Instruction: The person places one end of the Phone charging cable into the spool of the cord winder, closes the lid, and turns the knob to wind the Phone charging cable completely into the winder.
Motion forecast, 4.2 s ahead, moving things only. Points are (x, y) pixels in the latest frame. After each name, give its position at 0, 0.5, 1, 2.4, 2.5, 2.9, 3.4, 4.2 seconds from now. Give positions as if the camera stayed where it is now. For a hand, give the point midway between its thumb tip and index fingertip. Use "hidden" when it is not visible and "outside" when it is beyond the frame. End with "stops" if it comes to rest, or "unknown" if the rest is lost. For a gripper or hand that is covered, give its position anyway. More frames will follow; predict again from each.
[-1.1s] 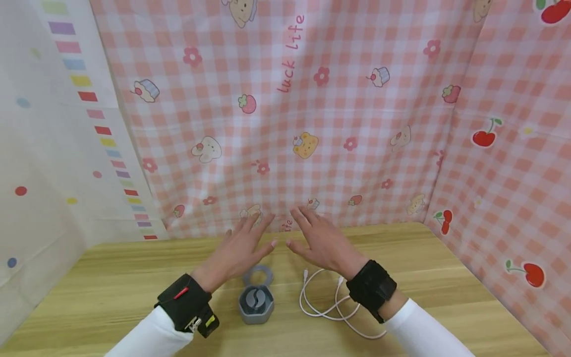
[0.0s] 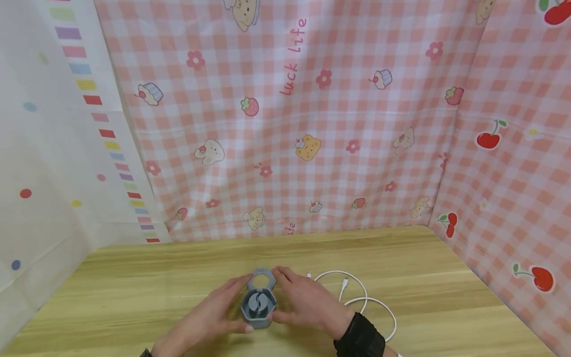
grey hexagonal cord winder: (259, 303) (259, 304) (259, 303) (266, 302) (267, 301) (270, 299) (282, 305) (279, 307)
left hand: (256, 293) (256, 298) (256, 301) (266, 305) (266, 303) (267, 305) (280, 305) (276, 303)
right hand: (271, 286) (267, 297) (267, 299) (273, 304) (273, 301) (275, 298) (285, 304) (283, 307)

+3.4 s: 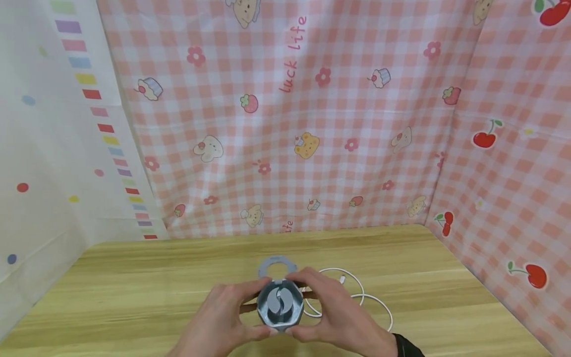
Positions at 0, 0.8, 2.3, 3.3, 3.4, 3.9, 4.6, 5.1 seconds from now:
grey hexagonal cord winder: (279, 299) (276, 302) (279, 303) (280, 306) (279, 306) (271, 306) (264, 317) (264, 320)
left hand: (277, 300) (273, 298) (274, 299) (276, 302) (276, 302) (271, 305) (264, 316) (262, 319)
right hand: (282, 299) (280, 302) (279, 294) (279, 301) (278, 302) (271, 304) (265, 313) (267, 318)

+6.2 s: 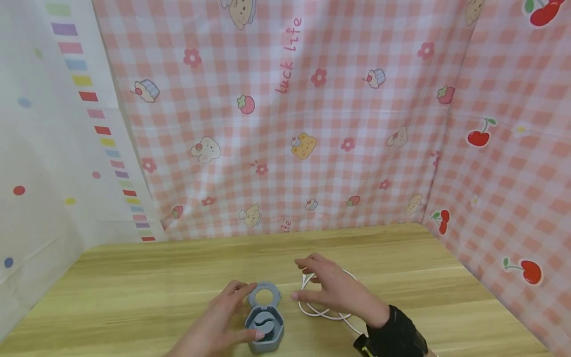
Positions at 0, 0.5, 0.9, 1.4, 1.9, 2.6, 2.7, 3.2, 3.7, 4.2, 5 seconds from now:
grey hexagonal cord winder: (264, 321) (277, 333) stops
white phone charging cable: (327, 314) (327, 314) (333, 309) (330, 309) (330, 310) (331, 312) (331, 312) (333, 307) (342, 283) (332, 305) (319, 326)
left hand: (264, 302) (297, 289) (309, 281) (305, 265) (308, 268) (308, 270) (309, 270) (310, 265) (299, 246) (278, 253) (299, 282)
right hand: (290, 276) (332, 286) (336, 292) (333, 286) (334, 287) (335, 289) (335, 291) (339, 288) (354, 256) (356, 251) (304, 290)

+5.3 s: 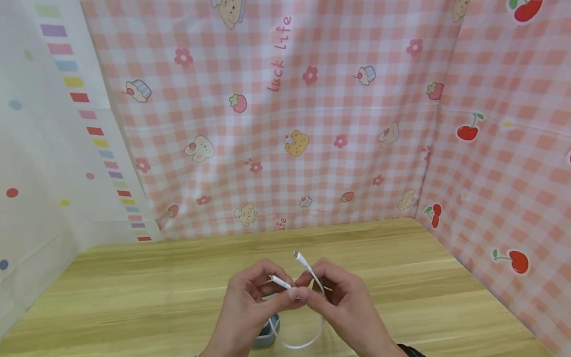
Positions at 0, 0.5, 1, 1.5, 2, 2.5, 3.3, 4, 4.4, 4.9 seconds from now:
white phone charging cable: (308, 342) (316, 310) (332, 305) (318, 280) (300, 263) (330, 310) (324, 302) (319, 309) (318, 320) (310, 335)
left hand: (294, 283) (291, 289) (240, 301) (134, 267) (75, 256) (185, 272) (300, 274) (298, 283) (297, 284) (299, 288)
right hand: (297, 280) (320, 269) (391, 253) (454, 233) (461, 236) (435, 222) (375, 230) (353, 255) (328, 281) (320, 297)

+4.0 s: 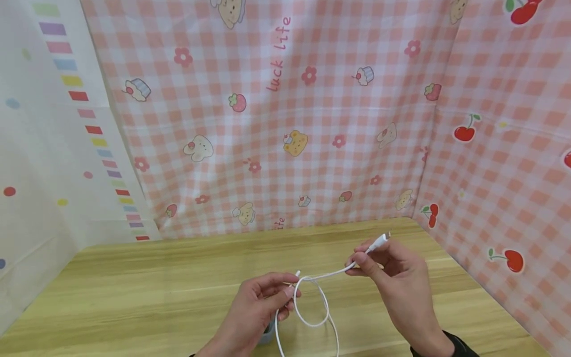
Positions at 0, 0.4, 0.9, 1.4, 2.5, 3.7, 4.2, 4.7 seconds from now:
white phone charging cable: (318, 307) (316, 318) (309, 333) (310, 345) (332, 325) (363, 294) (363, 294) (296, 284)
left hand: (296, 281) (295, 282) (297, 286) (275, 269) (222, 261) (277, 293) (275, 302) (219, 284)
right hand: (351, 254) (327, 280) (319, 295) (339, 275) (405, 244) (277, 308) (283, 306) (315, 284)

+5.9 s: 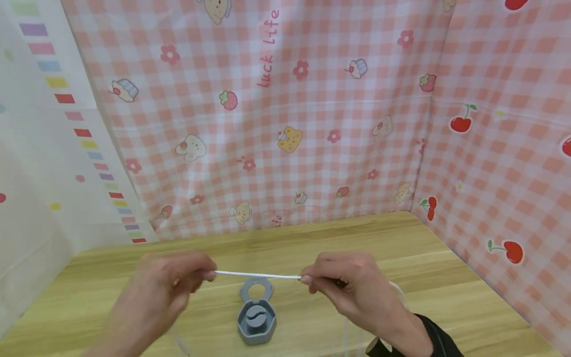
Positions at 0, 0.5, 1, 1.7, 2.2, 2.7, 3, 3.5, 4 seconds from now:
white phone charging cable: (263, 276) (277, 283) (274, 313) (250, 277) (270, 296) (274, 309) (274, 313) (259, 298) (256, 280)
left hand: (217, 271) (246, 286) (259, 304) (199, 274) (267, 304) (267, 305) (261, 315) (231, 298) (216, 286)
right hand: (300, 280) (297, 285) (279, 308) (311, 274) (284, 298) (279, 311) (278, 314) (295, 301) (312, 287)

